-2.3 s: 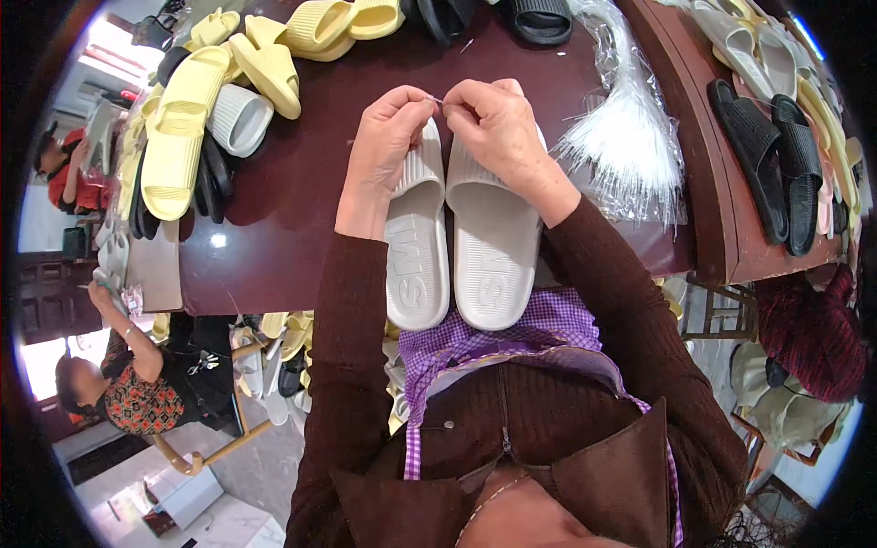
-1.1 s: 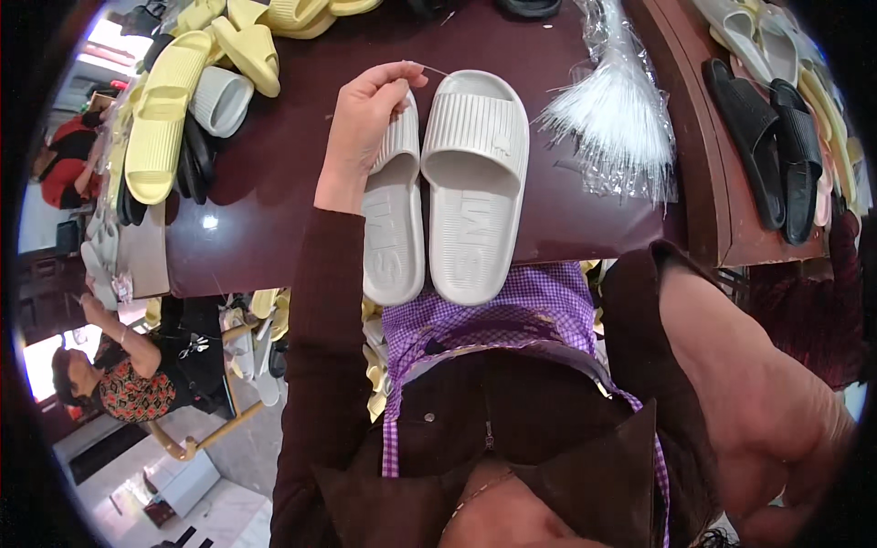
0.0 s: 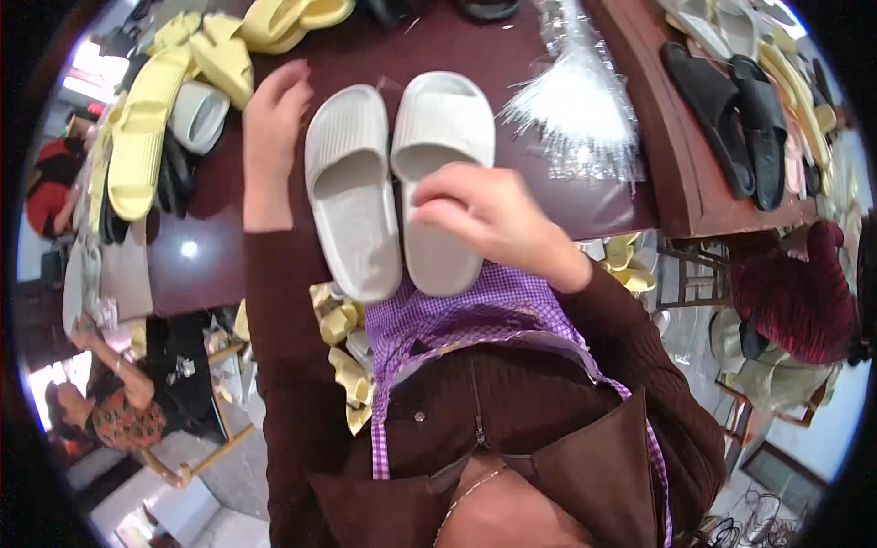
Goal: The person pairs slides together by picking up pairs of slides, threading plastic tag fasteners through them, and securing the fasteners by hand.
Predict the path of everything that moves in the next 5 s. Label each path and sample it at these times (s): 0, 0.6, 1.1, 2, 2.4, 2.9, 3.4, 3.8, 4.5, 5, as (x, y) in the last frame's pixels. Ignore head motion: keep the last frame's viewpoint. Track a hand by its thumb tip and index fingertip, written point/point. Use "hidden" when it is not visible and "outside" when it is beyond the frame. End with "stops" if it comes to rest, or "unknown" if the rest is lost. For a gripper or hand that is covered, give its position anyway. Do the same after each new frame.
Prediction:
light gray slide: (352, 192) (446, 147) (699, 32) (666, 18) (699, 49) stops
light gray slide: (443, 162) (504, 55) (708, 2) (725, 4) (742, 34) stops
yellow slide: (138, 158) (138, 158) (138, 158) (136, 169) (323, 135) (405, 190) (381, 237) (499, 203) (437, 163) (437, 163)
yellow slide: (158, 85) (158, 85) (158, 85) (147, 117) (307, 49) (333, 115) (268, 206) (243, 235) (351, 151) (348, 153)
left hand: (303, 82)/(303, 65) (310, 103)/(323, 101) (294, 114)/(301, 110) (136, 188)/(133, 183) (316, 188)/(305, 177) (271, 185)/(291, 167) (219, 203)/(230, 189) (162, 206)/(172, 191) (357, 183)/(349, 153) (441, 262)/(442, 227)
right hand: (425, 223)/(419, 195) (444, 90)/(463, 83) (729, 23)/(730, 18) (706, 17)/(701, 6) (387, 184)/(377, 153) (466, 206)/(451, 186) (463, 228)/(450, 200) (558, 152)/(544, 131) (599, 139)/(598, 127) (586, 182)/(599, 185)

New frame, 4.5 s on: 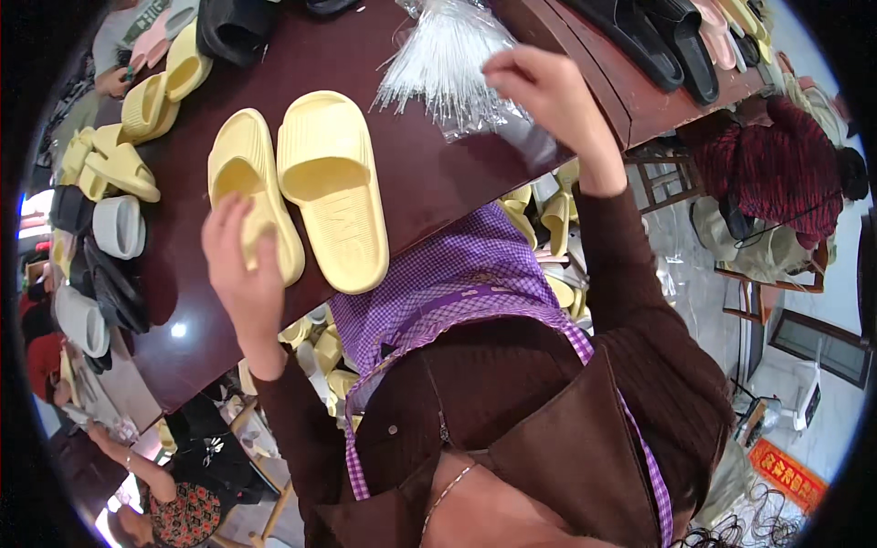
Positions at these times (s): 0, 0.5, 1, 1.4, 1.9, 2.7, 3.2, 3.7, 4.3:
thin plastic tag fastener: hidden hidden (498, 150) (483, 182) (454, 131) (231, 262) (289, 244) (357, 226) (334, 313)
left hand: (261, 226)/(243, 202) (371, 266)/(356, 234) (388, 254)/(370, 223) (436, 196)/(440, 164) (439, 141)/(448, 133) (244, 251)/(247, 239) (336, 213)/(349, 208) (347, 259)/(354, 251) (323, 330)/(316, 324)
right hand: (488, 80)/(484, 68) (497, 128)/(513, 126) (517, 173)/(522, 178) (506, 242)/(513, 245) (488, 106)/(474, 84) (464, 62)/(453, 33) (425, 138)/(390, 122) (391, 183)/(369, 178) (364, 190)/(341, 183)

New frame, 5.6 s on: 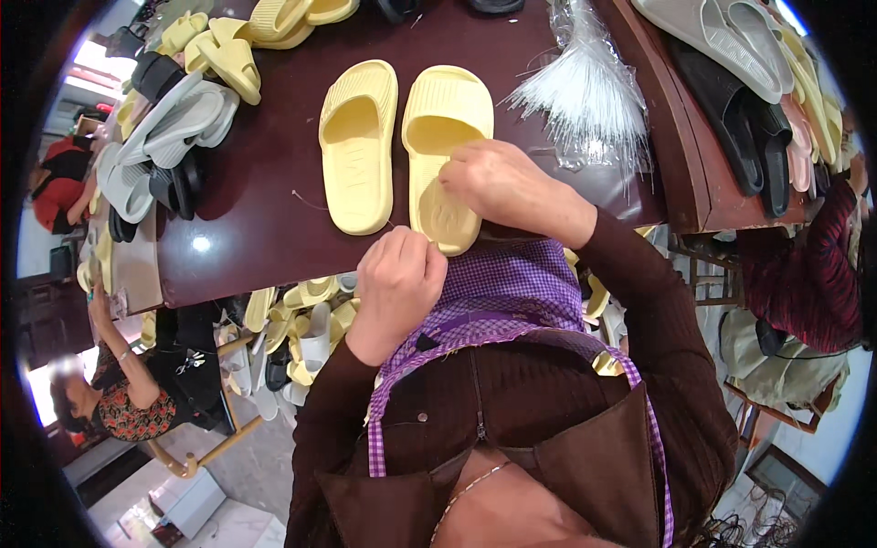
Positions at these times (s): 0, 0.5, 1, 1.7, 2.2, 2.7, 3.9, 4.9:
thin plastic tag fastener: (418, 236) (439, 182) (446, 135) (462, 169) (413, 151) (416, 138) (402, 34) (392, 70)
left hand: (428, 249)/(420, 259) (440, 202)/(433, 207) (450, 160)/(443, 166) (439, 182)/(429, 185) (388, 164)/(378, 166) (374, 130)/(372, 126) (383, 55)/(387, 45) (365, 61)/(373, 62)
right hand: (462, 188)/(460, 183) (461, 160)/(461, 153) (464, 60)/(479, 58) (474, 45)/(477, 46) (477, 53)/(478, 55) (417, 36)/(415, 33) (393, 36)/(390, 33) (394, 68)/(394, 65)

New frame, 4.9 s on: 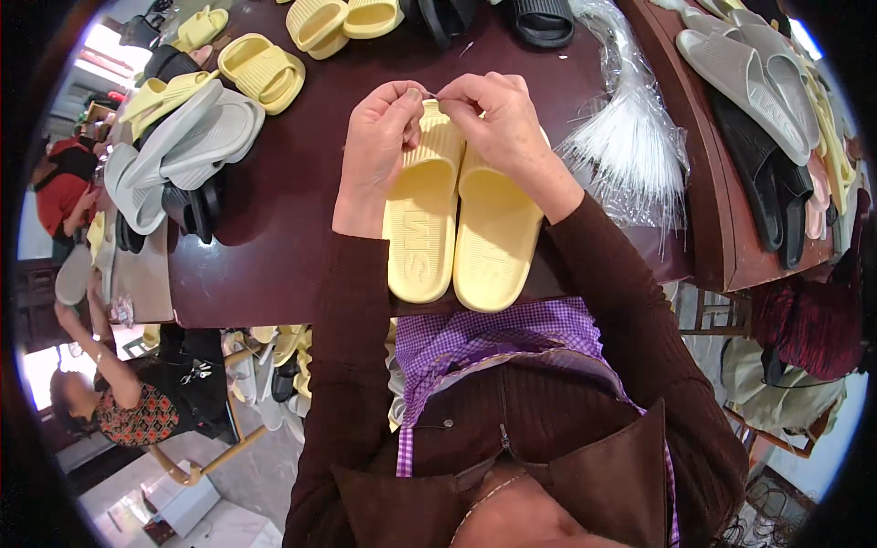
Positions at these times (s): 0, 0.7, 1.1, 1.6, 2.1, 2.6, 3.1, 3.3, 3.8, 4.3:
yellow slide: (499, 219) (499, 219) (499, 219) (499, 219) (514, 194) (613, 92) hidden hidden (807, 77) hidden
yellow slide: (423, 205) (423, 205) (423, 205) (423, 205) (436, 202) (560, 187) (792, 109) (796, 94) (790, 105) (803, 116)
thin plastic tag fastener: (430, 95) (435, 100) (436, 101) (451, 62) (442, 93) hidden hidden hidden hidden hidden
left hand: (415, 91)/(424, 93) (426, 103)/(430, 100) (427, 104)/(429, 103) (405, 88)/(411, 80) (380, 102)/(380, 95) (382, 93)/(388, 92) (386, 99)/(391, 98) (377, 101)/(382, 100) (381, 102)/(388, 103) (383, 103)/(389, 103)
right hand: (449, 104)/(448, 100) (448, 103)/(447, 104) (448, 106)/(448, 106) (474, 81)/(471, 78) (449, 192)/(480, 176) (569, 122)/(582, 112) unknown

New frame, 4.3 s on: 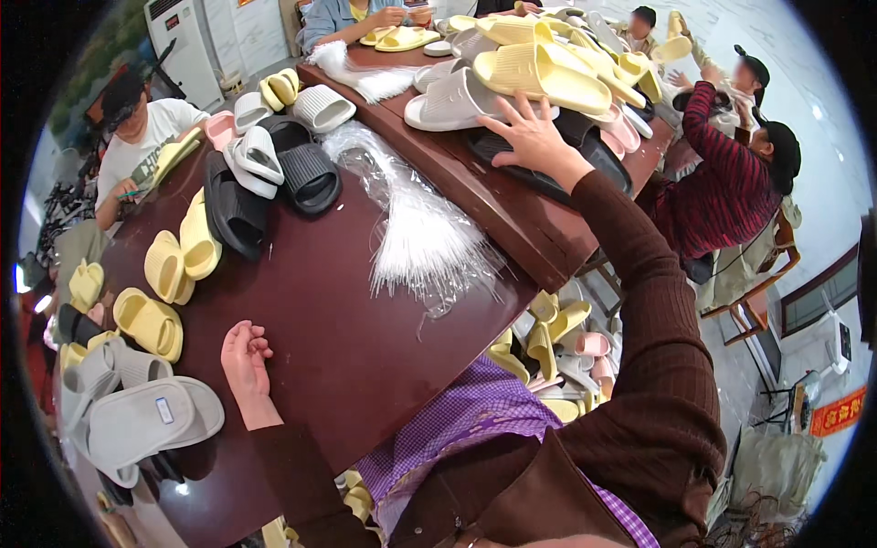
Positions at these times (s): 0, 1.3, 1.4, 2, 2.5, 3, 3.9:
light gray slide: (459, 103) (469, 94) (465, 93) (476, 88) (463, 95) stops
yellow slide: (528, 33) (535, 39) (531, 38) (509, 30) (488, 48) stops
black slide: (528, 162) (537, 134) (533, 129) (528, 118) (553, 129) stops
black slide: (600, 153) (601, 140) (598, 136) (607, 127) stops
pink slide: (621, 130) (626, 125) (623, 121) (641, 125) stops
left hand: (241, 324)/(245, 322) (234, 341)/(239, 335) (231, 343)/(235, 338) (226, 347)/(230, 340) (225, 342)/(228, 336) (216, 349)/(219, 343) (225, 339)/(228, 331)
right hand: (498, 156)/(478, 115) (516, 140)/(501, 107) (517, 136)/(501, 104) (527, 126)/(510, 102) (589, 139)/(595, 121) (649, 124)/(651, 130) (580, 51)/(578, 39)

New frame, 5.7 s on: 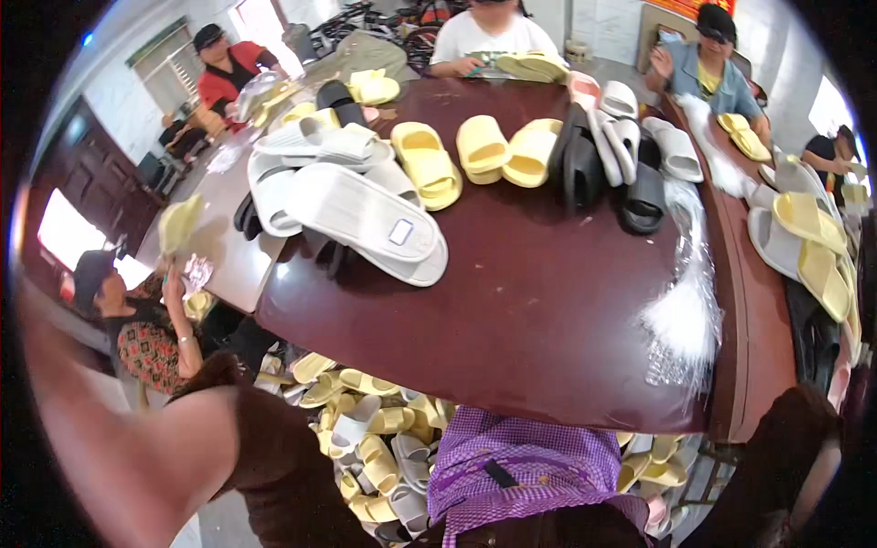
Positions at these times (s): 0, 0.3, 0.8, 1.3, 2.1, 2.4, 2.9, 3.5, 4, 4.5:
light gray slide: (359, 212) (359, 212) (359, 212) (359, 212) (359, 212) (359, 212) (359, 212) (353, 213) (448, 258) (499, 248)
light gray slide: (411, 266) (411, 266) (411, 266) (411, 266) (411, 266) (411, 266) (411, 266) (414, 257) (512, 284) (547, 308)
left hand: (242, 400)/(249, 313) (264, 388)/(288, 311) (263, 378)/(275, 317) (365, 301)/(397, 250) (395, 175)/(426, 130) (312, 240)/(328, 208) (310, 278)/(296, 252) (349, 222)/(349, 231) (425, 262)/(448, 238) (465, 271)/(501, 254)

